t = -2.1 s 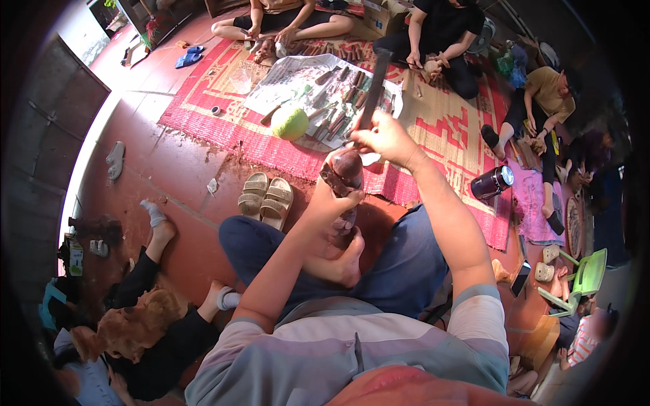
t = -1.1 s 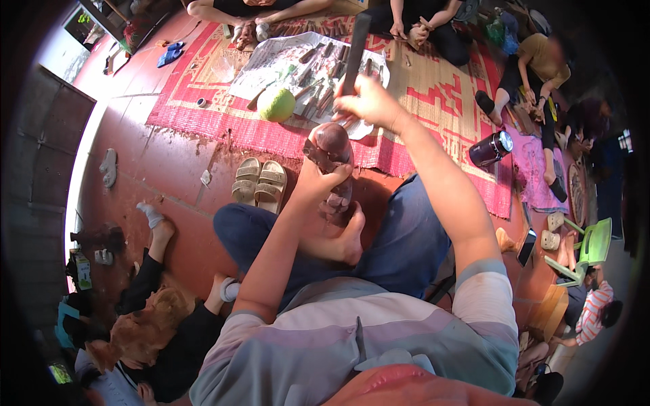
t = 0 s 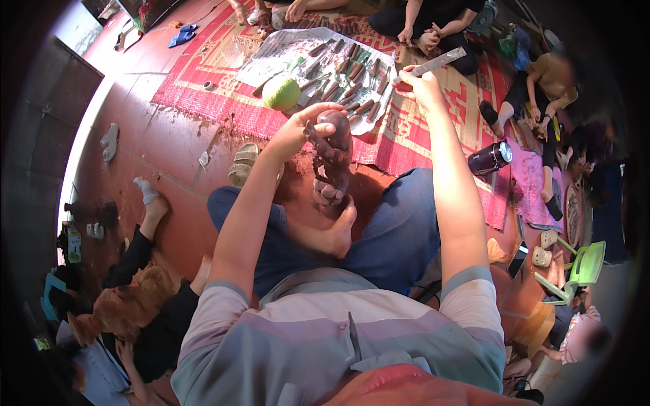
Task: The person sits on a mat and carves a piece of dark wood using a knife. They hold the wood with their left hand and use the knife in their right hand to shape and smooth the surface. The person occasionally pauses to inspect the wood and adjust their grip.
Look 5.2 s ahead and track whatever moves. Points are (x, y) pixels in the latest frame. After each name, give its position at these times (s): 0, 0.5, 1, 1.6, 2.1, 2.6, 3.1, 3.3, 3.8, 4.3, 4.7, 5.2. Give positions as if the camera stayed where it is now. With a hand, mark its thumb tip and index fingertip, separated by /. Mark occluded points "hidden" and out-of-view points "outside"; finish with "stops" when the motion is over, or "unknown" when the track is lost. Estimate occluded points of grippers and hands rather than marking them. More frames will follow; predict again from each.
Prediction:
dark carved wooden statue: (332, 160) (330, 149) (330, 149) (330, 149) (330, 149) (334, 149) (335, 163) (334, 171) (341, 167) (317, 148) (320, 150) (303, 154)
long flat metal carving knife: (432, 64) (441, 64) (460, 68) (451, 98) hidden hidden hidden (451, 100) (486, 110) (493, 122) (499, 145) (498, 175)
left hand: (329, 122)/(336, 107) (304, 183)/(294, 184) (317, 233)/(298, 224) (322, 238)/(304, 231) (307, 159)/(291, 128) (336, 128)/(337, 100) (367, 120)/(338, 102) (370, 129)/(341, 105) (361, 123)/(351, 111) (308, 90)/(301, 86) (315, 97)/(308, 92) (268, 101)/(262, 94)
right hand: (401, 70)/(402, 70) (420, 56)/(411, 61) (435, 67)/(427, 69) (464, 88)/(460, 88) (466, 101)/(466, 102) (449, 77)/(447, 79) (461, 85)/(460, 90) (452, 85)/(452, 91) (473, 98)/(473, 100) (476, 108)/(471, 109) (488, 132)/(485, 134) (486, 162)/(483, 163)

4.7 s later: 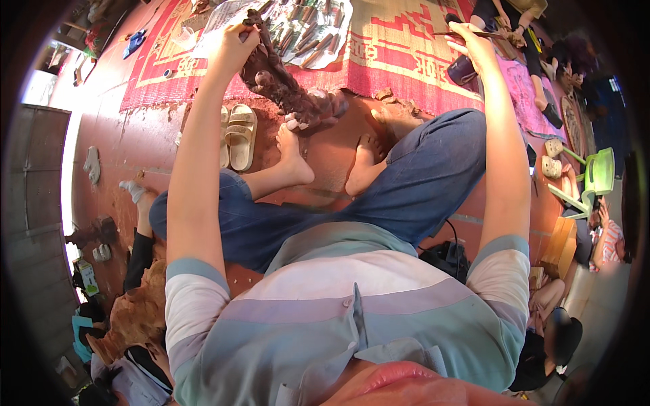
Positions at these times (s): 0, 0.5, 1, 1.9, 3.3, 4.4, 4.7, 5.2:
dark carved wooden statue: (282, 85) (264, 95) (252, 127) (249, 125) (250, 123) (254, 122) (254, 123) (249, 121)
long flat metal carving knife: (469, 35) (478, 65) (381, 100) (358, 106) (349, 102) (371, 96) (362, 99) (349, 104)
left hand: (258, 32)/(252, 32) (214, 52)/(208, 49) (181, 119)/(175, 109) (167, 105)/(173, 95) (167, 106)/(175, 97) stops
right hand: (452, 24)/(450, 27) (460, 52)/(458, 56) (369, 94)/(365, 95) (341, 110)/(346, 109) (330, 108)/(333, 105) (341, 100)/(345, 100) (338, 102)/(341, 103) (331, 106)/(335, 106)

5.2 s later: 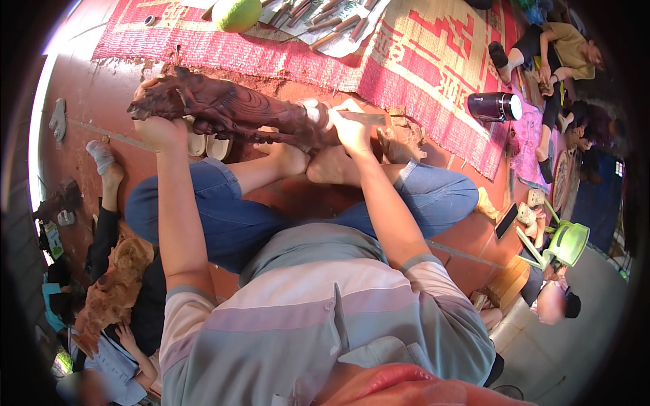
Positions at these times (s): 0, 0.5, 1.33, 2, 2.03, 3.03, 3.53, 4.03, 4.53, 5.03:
long flat metal carving knife: (356, 118) (377, 119) (373, 117) (383, 114) (373, 112) (369, 107) (379, 113) (371, 107) (381, 110) (378, 110)
right hand: (335, 114)/(339, 115) (346, 112)/(350, 114) (343, 113)/(348, 113) (347, 112)/(350, 110) (342, 113)/(344, 112) (339, 111)/(342, 110) (346, 110)/(348, 110) (342, 109)/(346, 108) (343, 107)/(347, 107) (350, 107)/(353, 109)

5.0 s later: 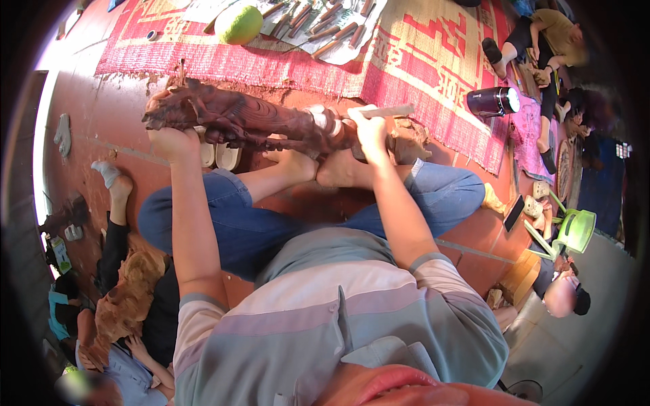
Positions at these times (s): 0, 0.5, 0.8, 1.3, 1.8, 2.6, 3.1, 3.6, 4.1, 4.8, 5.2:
dark carved wooden statue: (247, 119) (247, 118) (246, 118) (249, 119) (254, 109) (314, 110) stops
long flat metal carving knife: (382, 112) (374, 113) (377, 117) (406, 123) (396, 124) (404, 119) (402, 115) (399, 123) (392, 130) hidden hidden
left hand: (152, 105)/(160, 94) (152, 106)/(161, 95) (151, 106)/(160, 94) (154, 104)/(163, 92) (177, 81)/(164, 79) (307, 50)/(297, 31) (171, 187)/(184, 158) (190, 153)/(222, 167) (276, 156)/(273, 152) (301, 156)/(299, 152) (295, 156)/(291, 149)
right hand: (354, 111)/(357, 112) (346, 111)/(350, 113) (349, 112)/(351, 114) (378, 114)/(379, 113) (371, 118)/(374, 118) (382, 112)/(380, 107) (378, 110)/(378, 107) (377, 117)/(377, 116) (373, 127)/(372, 120) (377, 141)/(376, 136) (375, 132)/(373, 127)

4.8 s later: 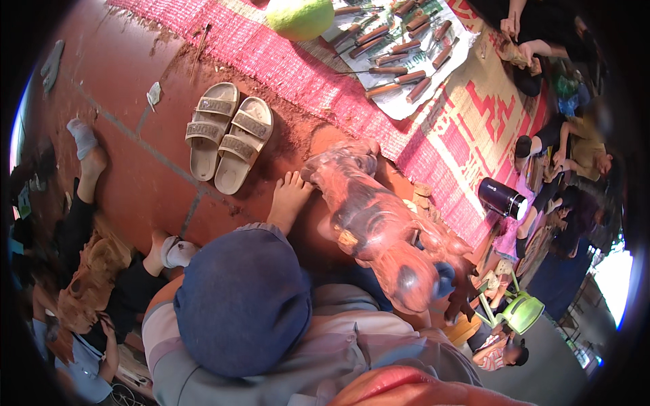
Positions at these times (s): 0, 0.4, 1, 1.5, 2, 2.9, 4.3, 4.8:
long flat metal carving knife: hidden hidden (406, 218) (399, 204) (402, 196) (396, 195) (438, 340) (513, 291)
left hand: (307, 191)/(305, 185) (299, 186)/(298, 177) (261, 206)/(272, 199) (218, 311)/(203, 261) (378, 293)/(383, 240) (295, 228)/(283, 186) (431, 331)/(437, 319) (401, 318)/(409, 304)
right hand: (393, 215)/(393, 207) (395, 207)/(394, 200) (388, 200)/(389, 194) (383, 193)/(383, 188) (385, 192)/(388, 183) (388, 185)/(385, 179) (456, 338)/(430, 338) (484, 294)/(493, 291)

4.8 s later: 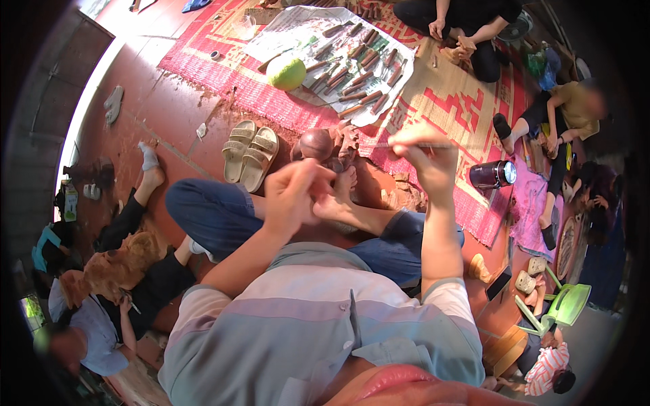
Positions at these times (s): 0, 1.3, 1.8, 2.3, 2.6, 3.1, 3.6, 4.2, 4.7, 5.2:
long flat metal carving knife: (421, 146) (341, 89) (354, 78) (352, 77) (354, 70) (327, 77) (342, 64) (339, 75) (354, 70) (355, 86)
left hand: (314, 167)/(325, 168) (321, 136)/(311, 136) (315, 127)/(308, 129) (313, 126)/(306, 128) (309, 118)/(305, 110) (305, 122)/(301, 114) (308, 114)/(303, 106) (311, 123)/(306, 116) (315, 117)/(312, 122) (319, 131)/(316, 133)
right hand: (389, 153)/(392, 145) (328, 135)/(325, 125) (329, 122)/(327, 114) (324, 124)/(323, 116) (322, 115)/(321, 106) (310, 121)/(306, 104) (316, 106)/(314, 98) (316, 118)/(311, 101) (325, 109)/(324, 101) (329, 127)/(324, 116)

